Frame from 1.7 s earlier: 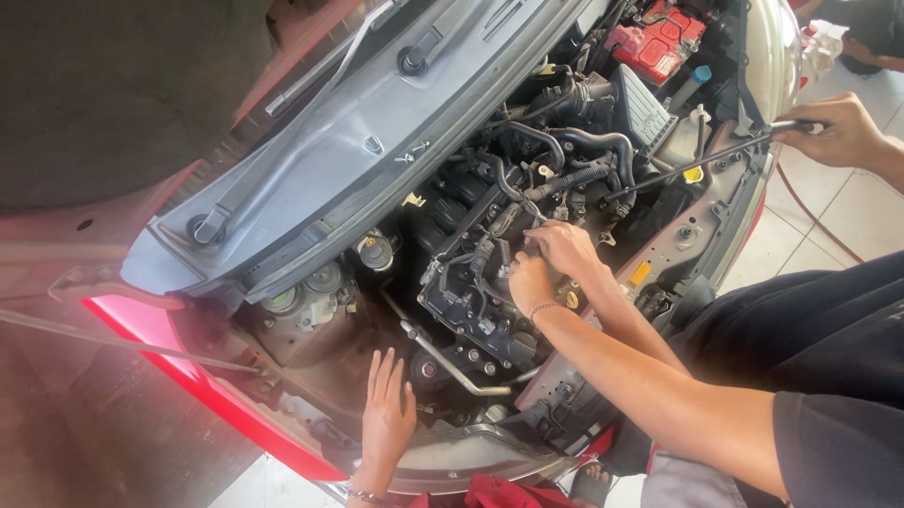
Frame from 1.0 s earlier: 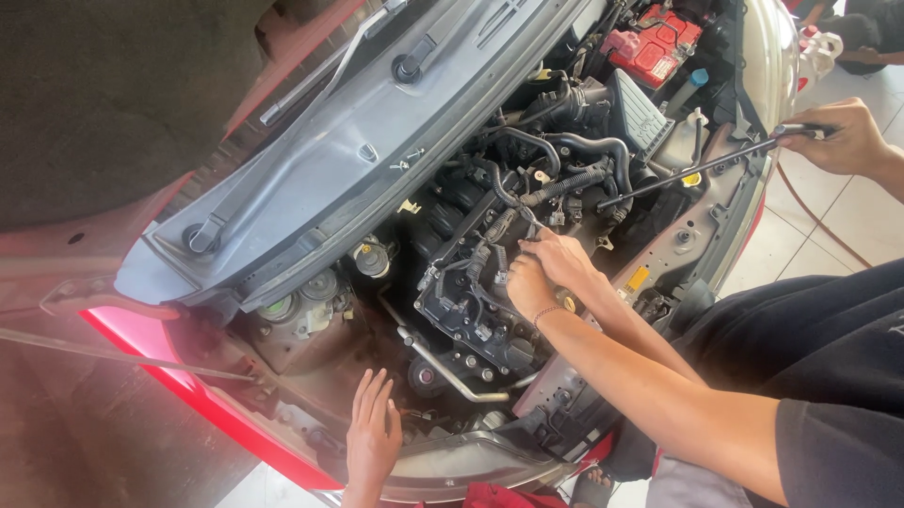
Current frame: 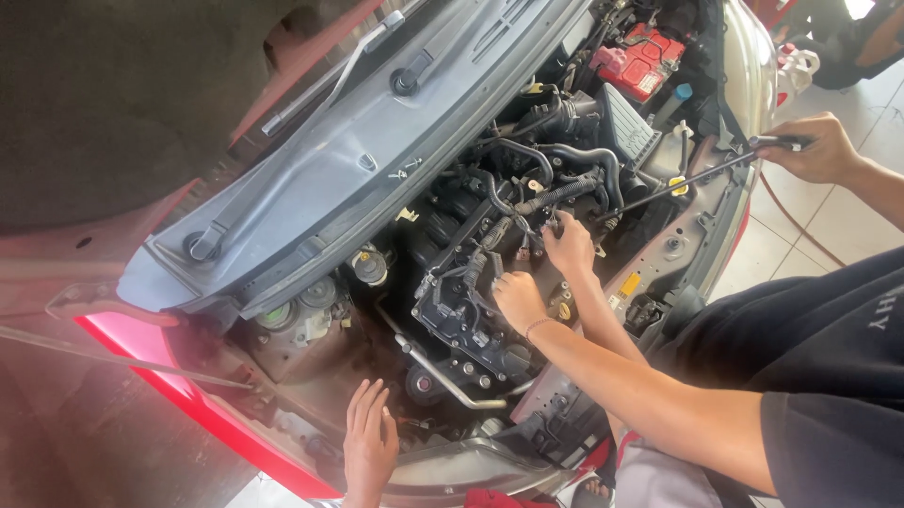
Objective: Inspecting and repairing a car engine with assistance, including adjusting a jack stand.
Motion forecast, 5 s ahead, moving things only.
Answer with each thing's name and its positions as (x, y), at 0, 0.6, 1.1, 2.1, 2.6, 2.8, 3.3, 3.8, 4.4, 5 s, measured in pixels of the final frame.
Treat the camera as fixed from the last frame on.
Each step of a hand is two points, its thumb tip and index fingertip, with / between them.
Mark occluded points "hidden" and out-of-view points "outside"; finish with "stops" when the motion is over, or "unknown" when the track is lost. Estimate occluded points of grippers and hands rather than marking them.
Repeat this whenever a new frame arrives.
left hand: (383, 411)/(382, 391) (382, 414)/(380, 393) (380, 415)/(380, 394) (382, 416)/(382, 395) (385, 416)/(386, 394) (384, 416)/(386, 393) (384, 414)/(385, 392) (379, 412)/(380, 393) (382, 422)/(386, 404) (376, 429)/(376, 411)
right hand: (493, 297)/(491, 298) (511, 297)/(515, 301) (515, 291)/(517, 298) (504, 299)/(507, 298) (516, 293)/(519, 295) (510, 298)/(514, 301) (507, 296)/(512, 297) (565, 314)/(572, 297) (497, 415)/(491, 396) (451, 456)/(440, 437)

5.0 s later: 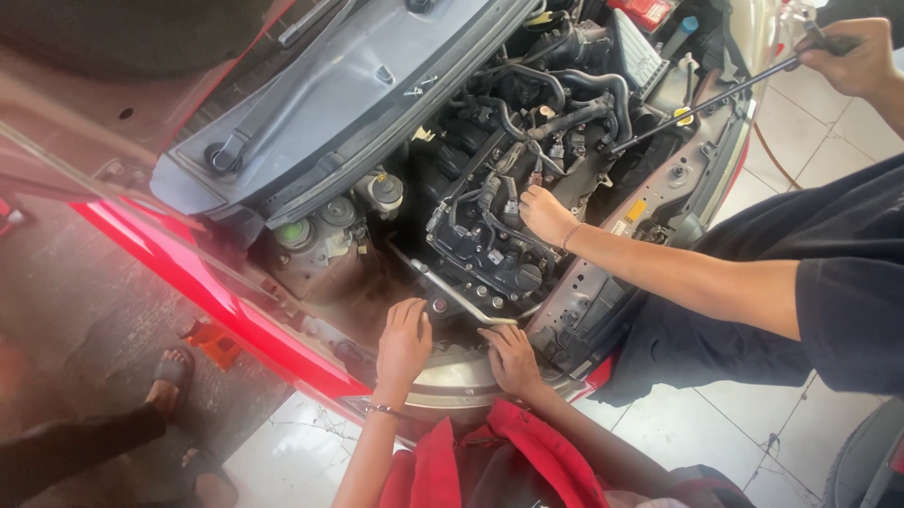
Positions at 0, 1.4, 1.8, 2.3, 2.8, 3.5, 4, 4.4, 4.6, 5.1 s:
right hand: (493, 347)/(482, 330) (458, 341)/(452, 328) (460, 341)/(453, 330) (461, 340)/(455, 329) (460, 341)/(455, 330) (460, 341)/(454, 330) (461, 341)/(456, 330) (550, 210)/(550, 207) (553, 185)/(554, 184) (550, 180)/(556, 184)

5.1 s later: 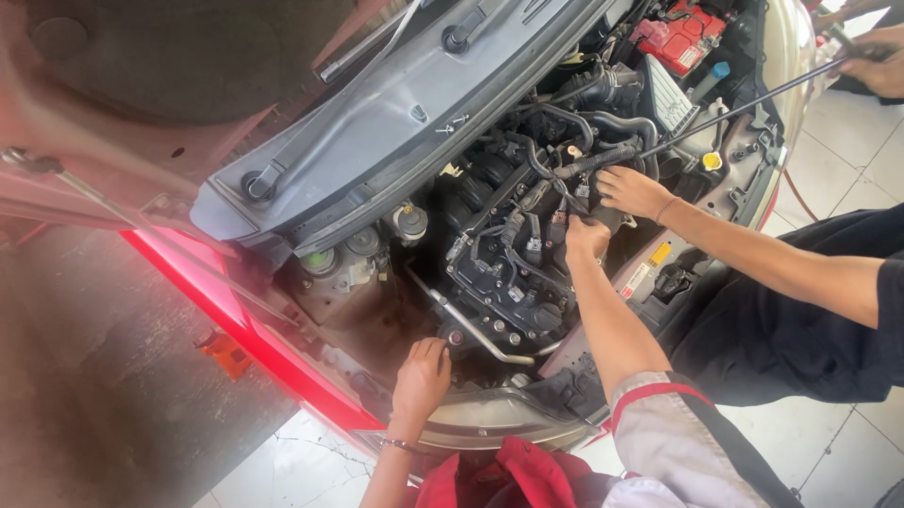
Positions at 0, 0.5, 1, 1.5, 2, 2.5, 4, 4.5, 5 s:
right hand: (573, 215)/(579, 220) (571, 211)/(576, 220) (581, 213)/(586, 213) (579, 217)/(574, 207) (577, 215)/(578, 213) (573, 214)/(579, 210) (581, 218)/(578, 209) (577, 221)/(583, 215) (578, 218)/(588, 189)

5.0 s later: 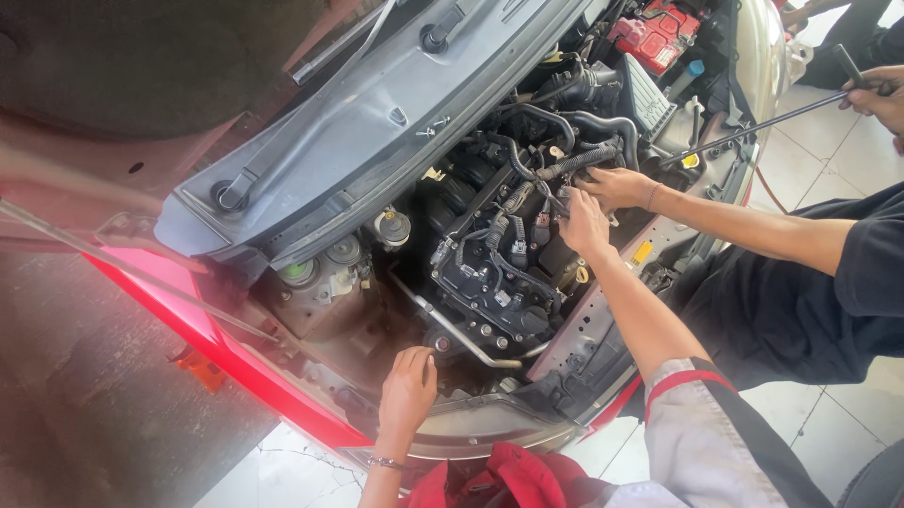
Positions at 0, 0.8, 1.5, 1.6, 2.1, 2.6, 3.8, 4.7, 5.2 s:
right hand: (562, 221)/(571, 192) (567, 224)/(562, 214) (564, 223)/(564, 215) (563, 220)/(561, 211) (562, 218)/(565, 215) (564, 223)/(565, 216) (560, 217)/(554, 208) (557, 218)/(562, 214) (559, 215)/(562, 212)

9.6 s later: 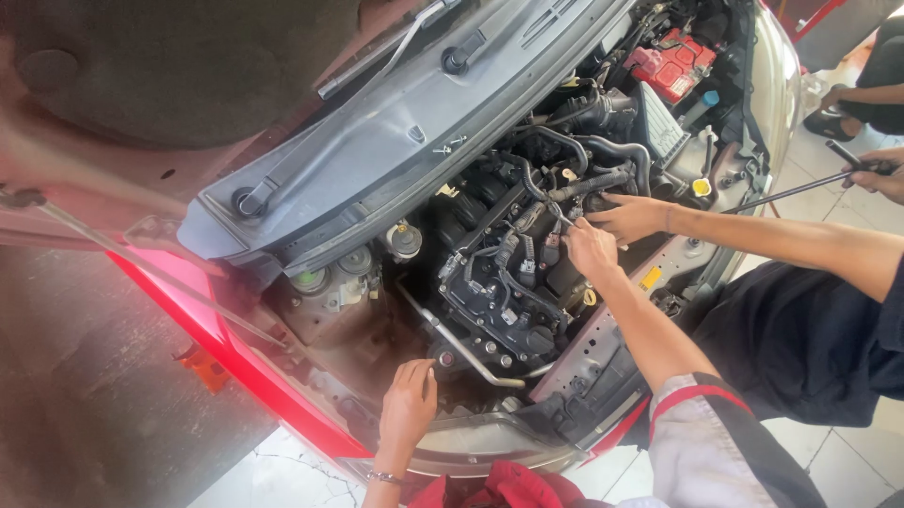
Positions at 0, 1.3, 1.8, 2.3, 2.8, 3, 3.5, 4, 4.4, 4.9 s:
right hand: (566, 242)/(572, 242) (567, 242)/(574, 242) (567, 241)/(573, 240) (544, 243)/(561, 252) (531, 249)/(544, 256) (521, 262)/(534, 270) (541, 263)/(542, 260) (557, 313)/(561, 320) (571, 390)/(585, 375) (568, 389)/(581, 375)

